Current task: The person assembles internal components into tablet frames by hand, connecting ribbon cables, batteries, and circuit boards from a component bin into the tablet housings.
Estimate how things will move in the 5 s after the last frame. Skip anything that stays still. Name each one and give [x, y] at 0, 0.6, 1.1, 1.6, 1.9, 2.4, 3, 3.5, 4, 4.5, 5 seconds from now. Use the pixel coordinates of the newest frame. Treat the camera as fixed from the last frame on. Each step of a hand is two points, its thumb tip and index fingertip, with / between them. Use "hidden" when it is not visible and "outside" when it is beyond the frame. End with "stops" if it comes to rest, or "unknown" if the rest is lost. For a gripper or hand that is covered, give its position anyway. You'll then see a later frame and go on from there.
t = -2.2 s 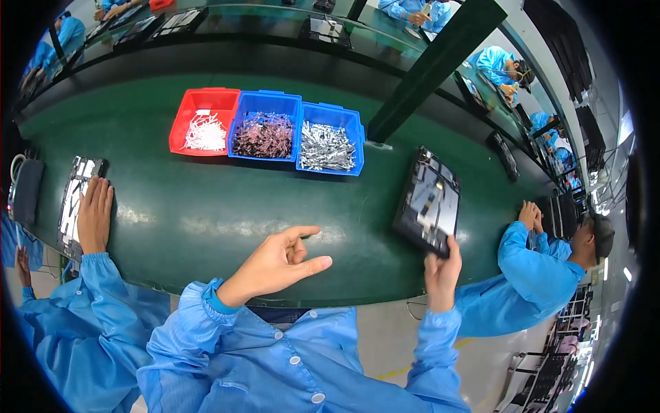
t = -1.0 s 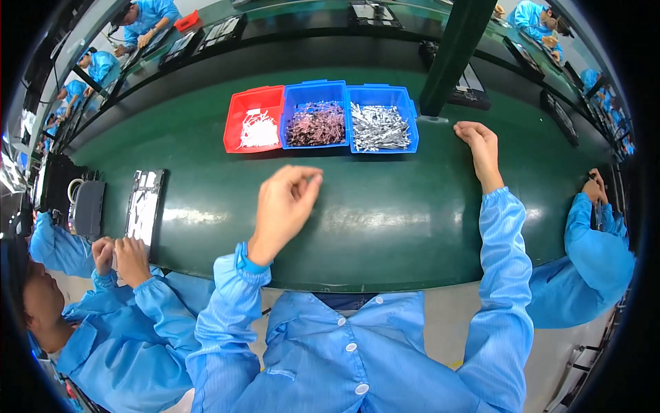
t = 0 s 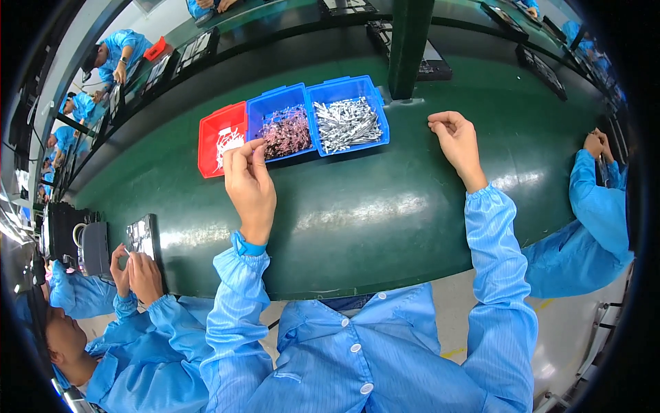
open black tablet frame: [542, 71] [542, 71] [542, 71] [542, 71] [542, 71] [542, 71] [542, 71] [542, 71] [542, 71] [498, 47] [477, 39]
small flex cable with pink tab: [262, 146] [330, 208] [335, 210] [336, 211] [333, 213] [332, 214] [330, 217] [337, 207] [363, 215] [369, 223] [372, 221]
left hand: [261, 148]/[259, 145] [324, 210]/[323, 201] [329, 218]/[333, 205] [332, 218]/[333, 208] [330, 217]/[331, 208] [328, 218]/[328, 208] [326, 223]/[329, 213] [322, 214]/[321, 205] [348, 214]/[350, 206] [354, 224]/[359, 213] [360, 223]/[364, 212]
right hand: [435, 122]/[430, 118] [338, 216]/[338, 206] [342, 218]/[342, 212] [341, 219]/[344, 214] [340, 220]/[343, 215] [339, 220]/[341, 216] [339, 221]/[339, 218] [352, 209]/[357, 205] [525, 105]/[527, 106] [521, 89]/[537, 98] [512, 68]/[514, 78]

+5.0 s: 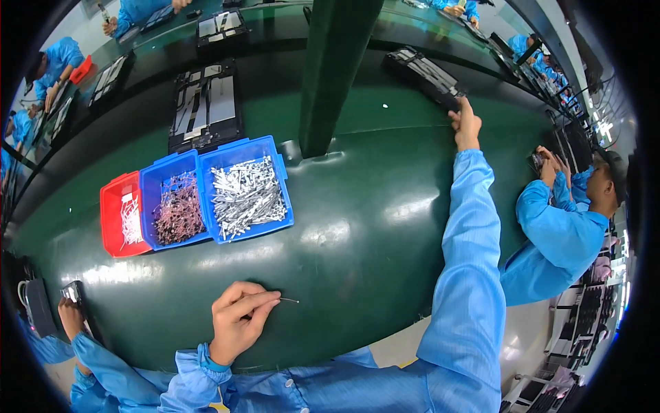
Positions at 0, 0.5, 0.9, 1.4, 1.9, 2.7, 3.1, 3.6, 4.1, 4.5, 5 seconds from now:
open black tablet frame: [426, 78] [410, 166] [327, 321] [312, 327] [301, 332] stops
small flex cable with pink tab: [288, 299] [294, 302] [308, 320] [312, 335] [266, 347] [250, 314] [251, 313] [250, 314] [250, 314] [254, 311] hidden
left hand: [275, 301]/[278, 292] [280, 301]/[281, 293] [300, 326]/[300, 317] [305, 341]/[304, 334] [256, 349]/[253, 343] [243, 316]/[243, 304] [245, 314]/[244, 310] [244, 315]/[242, 312] [245, 315]/[242, 312] [248, 312]/[244, 308] [254, 311]/[246, 307]
right hand: [459, 99]/[460, 109] [419, 166]/[405, 186] [330, 377]/[319, 387] [355, 309]/[365, 281] [294, 362]/[290, 339] [262, 323]/[264, 320] [262, 321]/[261, 317] [264, 322]/[260, 318] [263, 322]/[261, 319] [271, 319]/[275, 316] [268, 225]/[267, 218]

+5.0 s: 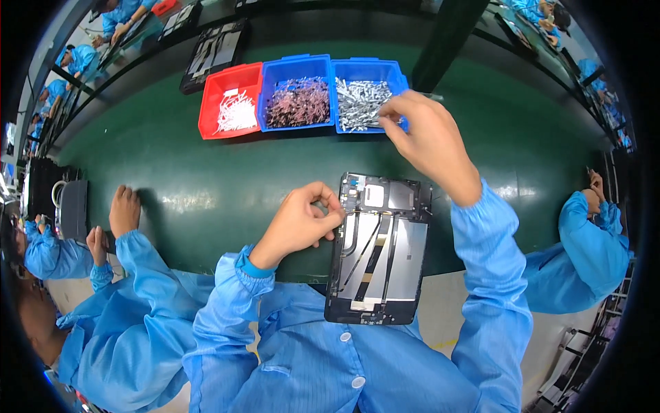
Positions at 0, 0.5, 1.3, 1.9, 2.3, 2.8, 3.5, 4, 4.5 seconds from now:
thin silver strip: hidden [372, 102] [358, 140] [350, 179] [342, 189] [351, 193] [404, 236] stops
left hand: [344, 214]/[334, 211] [334, 202]/[325, 205] [357, 152]/[352, 151] [341, 184]/[355, 200] [340, 195]/[355, 210] [341, 189]/[344, 190] [269, 154]/[265, 142] [357, 239]/[341, 208] [366, 247]/[369, 234]
right hand: [388, 123]/[387, 118] [382, 103]/[381, 96] [366, 129]/[361, 125] [355, 172]/[341, 171] [352, 186]/[345, 190] [360, 201]/[362, 199] [405, 234]/[409, 233] [407, 236]/[413, 238] [412, 234]/[417, 231]

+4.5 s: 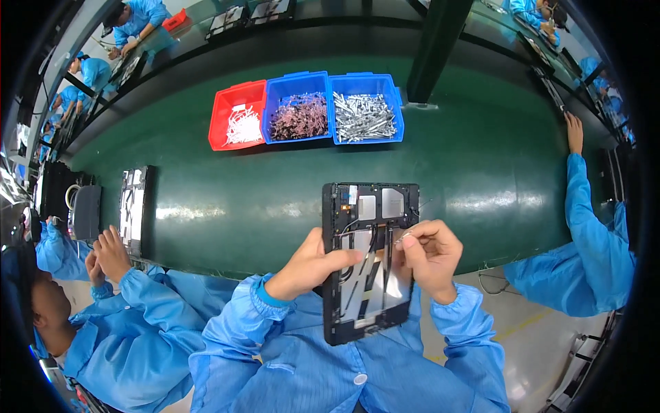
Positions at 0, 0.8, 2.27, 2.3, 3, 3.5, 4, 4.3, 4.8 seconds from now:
open black tablet frame: [370, 261] [319, 190] [328, 195] [329, 194] [334, 199] [333, 192] [352, 257] [347, 256] [346, 257]
thin silver strip: [400, 241] [345, 236] [354, 244] [355, 243] [364, 244] hidden hidden hidden hidden
left hand: [362, 251]/[366, 238] [334, 235]/[330, 230] [341, 234]/[331, 206] [341, 234]/[333, 206] [350, 236]/[324, 199] [338, 241]/[320, 205] [345, 229]/[337, 194] [341, 214]/[347, 204] [341, 214]/[356, 202]
right hand: [408, 239]/[413, 236] [348, 240]/[353, 237] [361, 243]/[370, 247] [361, 242]/[370, 246] [363, 234]/[368, 207] [429, 235]/[438, 177] [385, 274]/[365, 263] [365, 280]/[346, 280] [370, 281]/[347, 275]

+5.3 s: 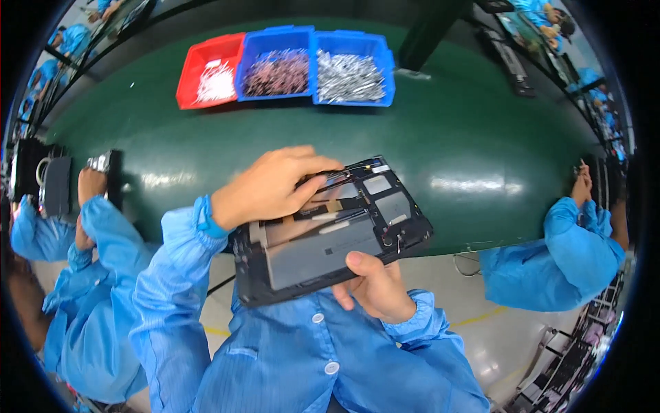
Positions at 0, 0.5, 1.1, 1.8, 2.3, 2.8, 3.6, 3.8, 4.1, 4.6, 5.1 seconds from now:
open black tablet frame: [330, 231] [458, 142] [462, 57] [406, 12] stops
open black tablet frame: [507, 62] [507, 62] [507, 62] [507, 62] [480, 38] [483, 54] [422, 195] [399, 206] [399, 206] [371, 217] [343, 234]
small flex cable with pink tab: hidden hidden hidden hidden hidden hidden [261, 80] [262, 77] [244, 91] [344, 190] [299, 198]
left hand: [318, 180]/[337, 164] [316, 174]/[319, 159] [319, 174]/[322, 163] [314, 169]/[317, 164] [314, 160]/[316, 158] [275, 98]/[265, 90] [265, 86]/[260, 88] [261, 82]/[257, 84] [256, 98]/[255, 97] [343, 199]/[344, 194] [292, 202]/[291, 195]
right hand: [356, 250]/[347, 231] [472, 200]/[498, 171] [466, 98]/[481, 79] [497, 66]/[498, 72] [495, 63]/[490, 62] [493, 84]/[489, 83] [400, 289]/[400, 280] [366, 321]/[357, 305] [435, 250]/[439, 222] [397, 164]/[402, 146] [382, 170]/[397, 145]

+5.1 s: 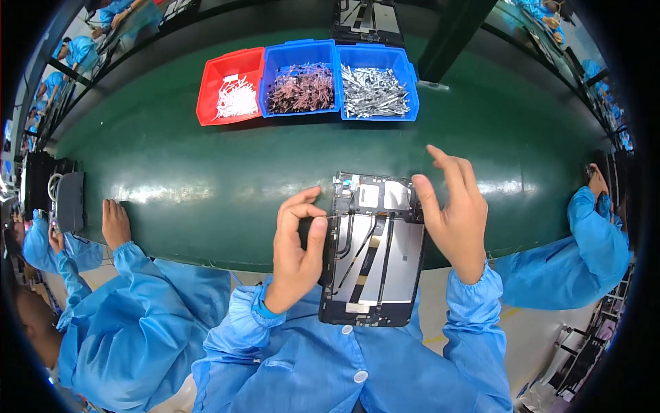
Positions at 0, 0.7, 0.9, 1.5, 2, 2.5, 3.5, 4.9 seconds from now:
left hand: [324, 220]/[322, 213] [332, 225]/[326, 217] [329, 220]/[327, 208] [326, 218]/[323, 216] [326, 219]/[322, 217] [322, 219]/[319, 218] [330, 216]/[325, 211] [340, 199]/[345, 205]
right hand: [413, 186]/[425, 160] [350, 234]/[350, 223] [355, 227]/[359, 220] [347, 225]/[351, 219] [346, 226]/[347, 218] [344, 227]/[351, 221] [355, 222]/[363, 221] [358, 188]/[351, 187]

